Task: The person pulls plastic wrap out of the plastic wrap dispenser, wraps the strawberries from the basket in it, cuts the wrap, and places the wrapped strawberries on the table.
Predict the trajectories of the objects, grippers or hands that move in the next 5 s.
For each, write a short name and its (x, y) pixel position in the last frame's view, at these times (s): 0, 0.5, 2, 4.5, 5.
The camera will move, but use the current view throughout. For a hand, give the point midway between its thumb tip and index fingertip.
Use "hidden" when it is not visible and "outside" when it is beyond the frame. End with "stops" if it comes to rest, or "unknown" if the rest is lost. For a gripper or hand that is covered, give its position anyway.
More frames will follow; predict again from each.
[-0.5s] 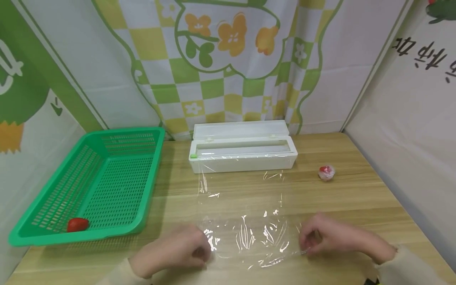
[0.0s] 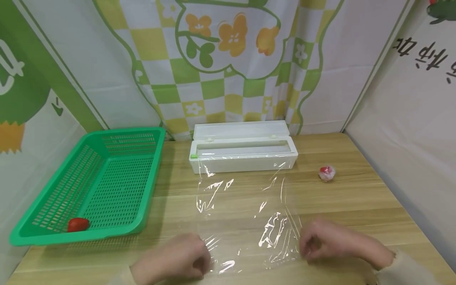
red strawberry: (78, 225) (78, 225) hidden (90, 222) (90, 202)
left hand: (191, 269) (188, 272) (140, 209) (91, 220) (93, 201)
right hand: (297, 255) (297, 259) (302, 266) stops

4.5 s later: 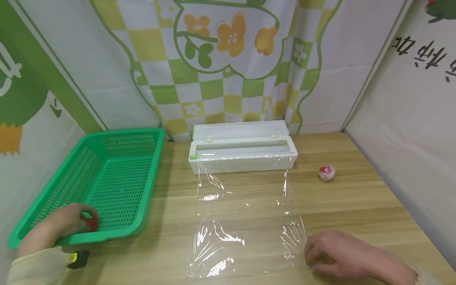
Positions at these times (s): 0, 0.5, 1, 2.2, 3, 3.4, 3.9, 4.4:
red strawberry: (89, 224) (88, 204) (106, 179) (205, 184) (243, 218) (249, 233) (251, 244) (251, 244)
left hand: (90, 222) (92, 203) (110, 180) (206, 188) (241, 223) (247, 236) (250, 245) (252, 244)

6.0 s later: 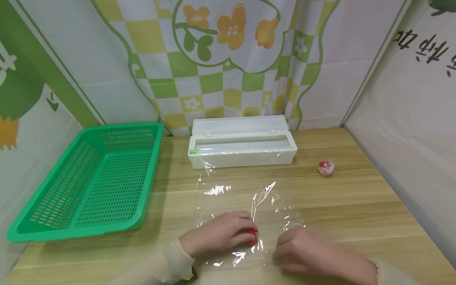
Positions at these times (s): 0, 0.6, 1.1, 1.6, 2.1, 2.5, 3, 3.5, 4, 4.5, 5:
clear plastic wrap sheet: (247, 209) (246, 209) (247, 207) (247, 204) (246, 202) stops
right hand: (271, 261) (260, 259) (259, 253) (256, 238) (254, 232) (255, 230) (269, 239) (286, 242) (292, 230) (286, 215) (247, 233)

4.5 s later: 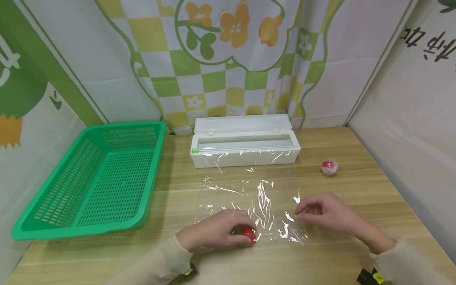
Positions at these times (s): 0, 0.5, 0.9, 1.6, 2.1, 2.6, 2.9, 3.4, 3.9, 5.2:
left hand: (247, 235) (247, 229) (249, 225) (239, 220) (210, 247) (189, 246) (186, 244) (186, 232) (235, 243) (242, 234)
right hand: (289, 215) (249, 233) (240, 235) (241, 234) (241, 234) (241, 234) (241, 234) (240, 234) (241, 232) (244, 221)

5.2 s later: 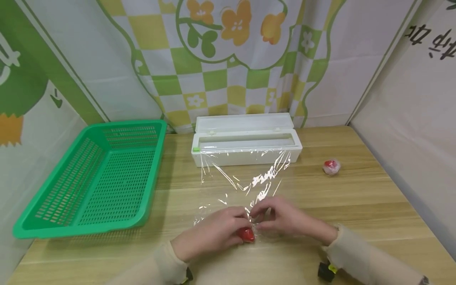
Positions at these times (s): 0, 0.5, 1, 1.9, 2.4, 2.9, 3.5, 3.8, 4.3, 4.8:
red strawberry: (246, 234) (245, 233) (246, 227) (246, 221) (246, 218) (246, 215) (246, 211) (246, 209) (246, 208) (245, 205)
clear plastic wrap sheet: (247, 196) (247, 196) (247, 194) (247, 190) (246, 189) (246, 188) (246, 185) (246, 184) stops
left hand: (243, 234) (243, 234) (243, 224) (240, 213) (240, 222) (242, 216) (241, 208) (240, 206) (240, 210) (240, 205)
right hand: (246, 221) (251, 226) (247, 228) (239, 221) (241, 217) (245, 207) (243, 210) (243, 208) (242, 203) (244, 198)

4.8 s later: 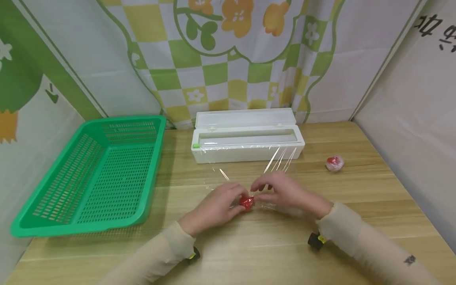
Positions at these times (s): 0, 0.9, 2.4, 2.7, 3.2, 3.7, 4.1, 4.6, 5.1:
red strawberry: (247, 203) (246, 196) (246, 190) (247, 188) (245, 186) stops
clear plastic wrap sheet: (247, 179) (247, 176) (247, 174) (247, 172) stops
left hand: (241, 203) (241, 194) (240, 189) (240, 186) (240, 187) (239, 180) (239, 180) (235, 178) (220, 165)
right hand: (246, 195) (244, 195) (242, 190) (242, 188) (244, 182) (240, 183) (238, 181) stops

